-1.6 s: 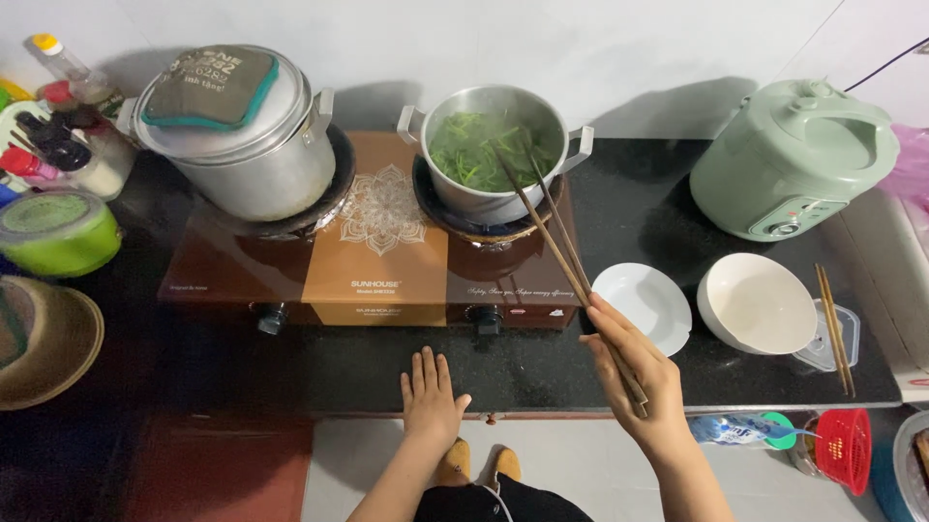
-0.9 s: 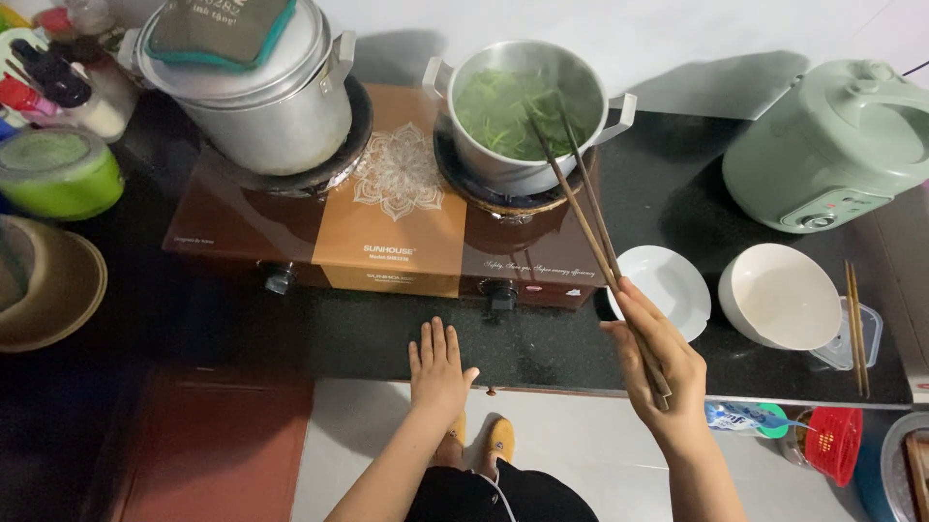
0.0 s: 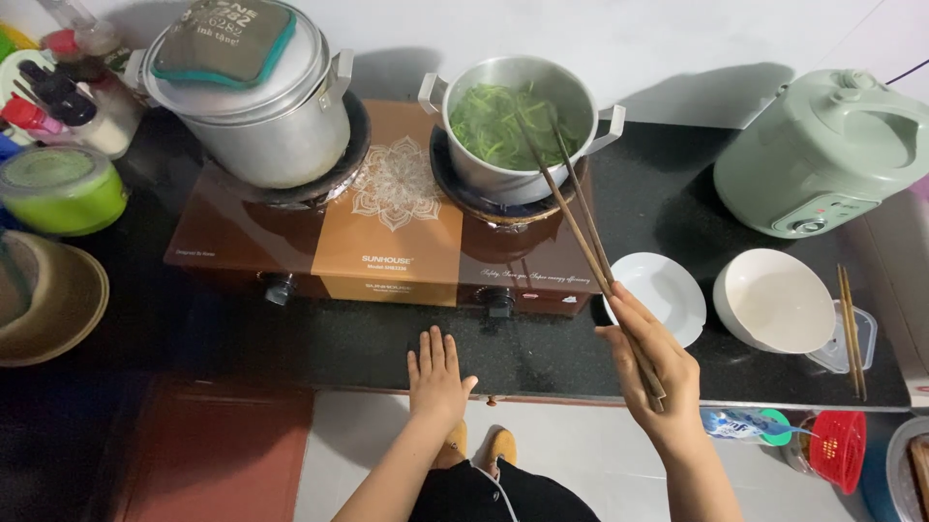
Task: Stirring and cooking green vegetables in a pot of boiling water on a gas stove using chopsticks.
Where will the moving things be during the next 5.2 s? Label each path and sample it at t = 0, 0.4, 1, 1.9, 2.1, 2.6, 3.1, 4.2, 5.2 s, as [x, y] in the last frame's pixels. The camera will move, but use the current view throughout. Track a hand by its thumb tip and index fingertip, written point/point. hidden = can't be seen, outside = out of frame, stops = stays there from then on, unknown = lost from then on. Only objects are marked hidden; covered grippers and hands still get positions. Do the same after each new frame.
long wooden cooking chopsticks: [598, 262] [598, 258] [598, 261] [617, 177] [605, 188] [636, 176] [623, 163] [659, 120] [655, 122]
right hand: [611, 337]/[610, 300] [610, 338]/[611, 300] [609, 336]/[609, 299] [638, 186]/[618, 172] [612, 185]/[594, 178] [668, 164]/[637, 167] [646, 148]/[629, 160] [669, 95]/[651, 104] [664, 91]/[657, 105]

